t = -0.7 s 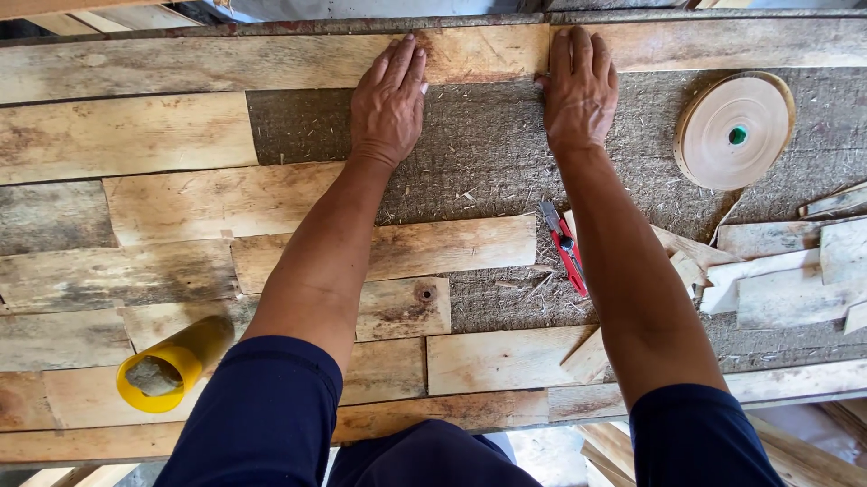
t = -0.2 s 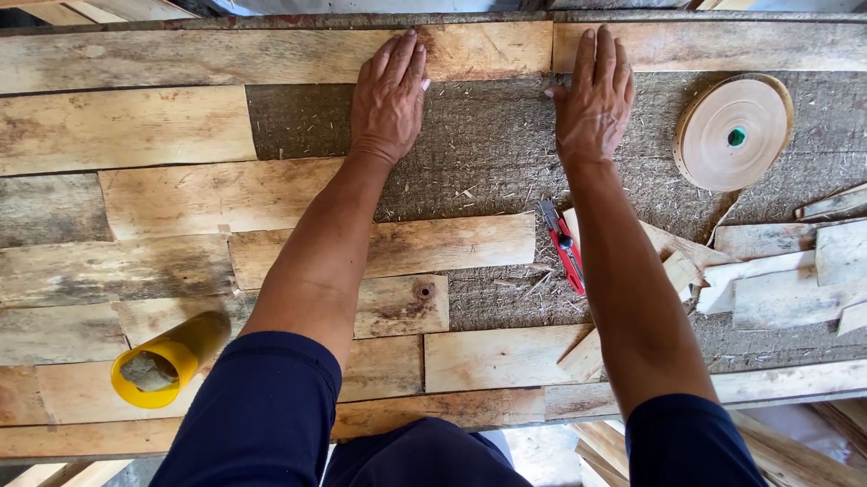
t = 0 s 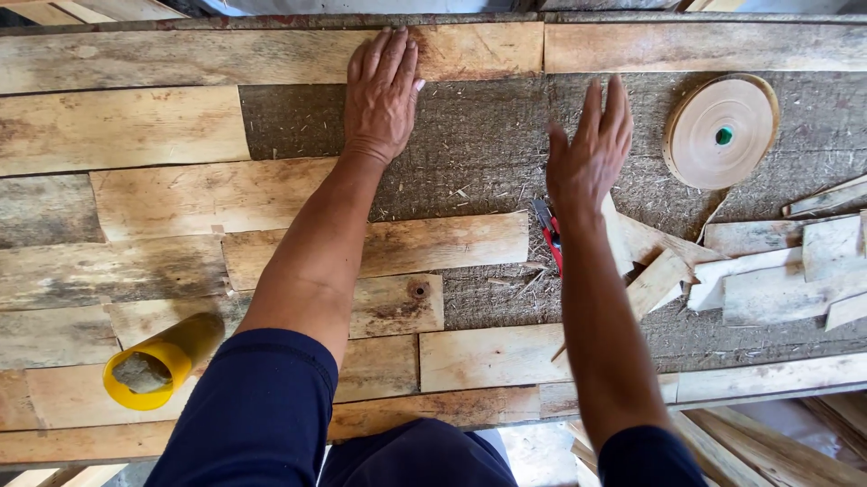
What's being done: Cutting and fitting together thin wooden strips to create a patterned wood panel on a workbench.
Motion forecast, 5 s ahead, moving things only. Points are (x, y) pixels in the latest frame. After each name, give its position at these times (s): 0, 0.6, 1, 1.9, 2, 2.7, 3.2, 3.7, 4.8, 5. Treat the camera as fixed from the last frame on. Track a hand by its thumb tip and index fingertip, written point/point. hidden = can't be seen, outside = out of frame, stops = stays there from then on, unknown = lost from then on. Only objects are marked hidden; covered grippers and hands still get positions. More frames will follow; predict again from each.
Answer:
long pale wooden strip: (650, 288) (650, 288) (650, 288) (650, 288) (650, 288) (614, 291) (646, 333) stops
roll of brown paper tape: (721, 133) (721, 133) (721, 133) (721, 133) (721, 133) (721, 133) (721, 133) (729, 93) (747, 129) (750, 140)
left hand: (420, 78)/(411, 36) (418, 71)/(448, 28) (548, 326)/(544, 281) (418, 405)/(409, 405) (416, 407)/(408, 407) (429, 408)/(425, 400) (432, 403)/(427, 395) (437, 408)/(432, 398) (442, 397)/(434, 388) (440, 395)/(433, 386)
right hand: (547, 123)/(601, 80) (482, 367)/(499, 343) (540, 367)/(510, 313) (587, 313)/(603, 291) (602, 307)/(619, 288) (612, 274)/(655, 264) (695, 243)/(712, 237) (698, 145)/(731, 151) (733, 136)/(736, 142) (759, 137)/(759, 142)

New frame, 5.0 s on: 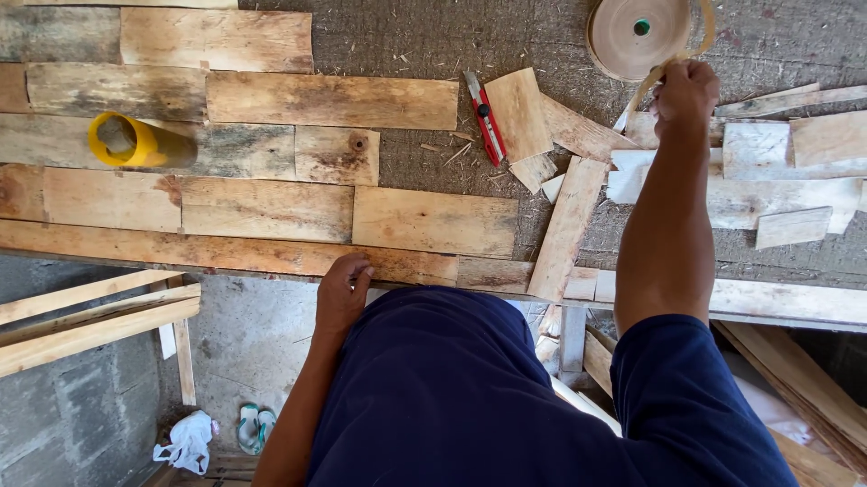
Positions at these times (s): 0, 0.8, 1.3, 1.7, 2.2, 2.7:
roll of brown paper tape: (641, 31) (583, 44) (489, 71) stops
left hand: (370, 269)/(367, 263) (333, 253)/(324, 242) (181, 191)/(120, 182) (173, 148)/(64, 163) (185, 144)/(74, 153) (209, 231)/(126, 235)
right hand: (673, 61)/(675, 68) (586, 96)/(602, 40) (548, 160)/(540, 154) (528, 206)/(537, 192) (498, 237)/(510, 223) (494, 139)/(496, 125)

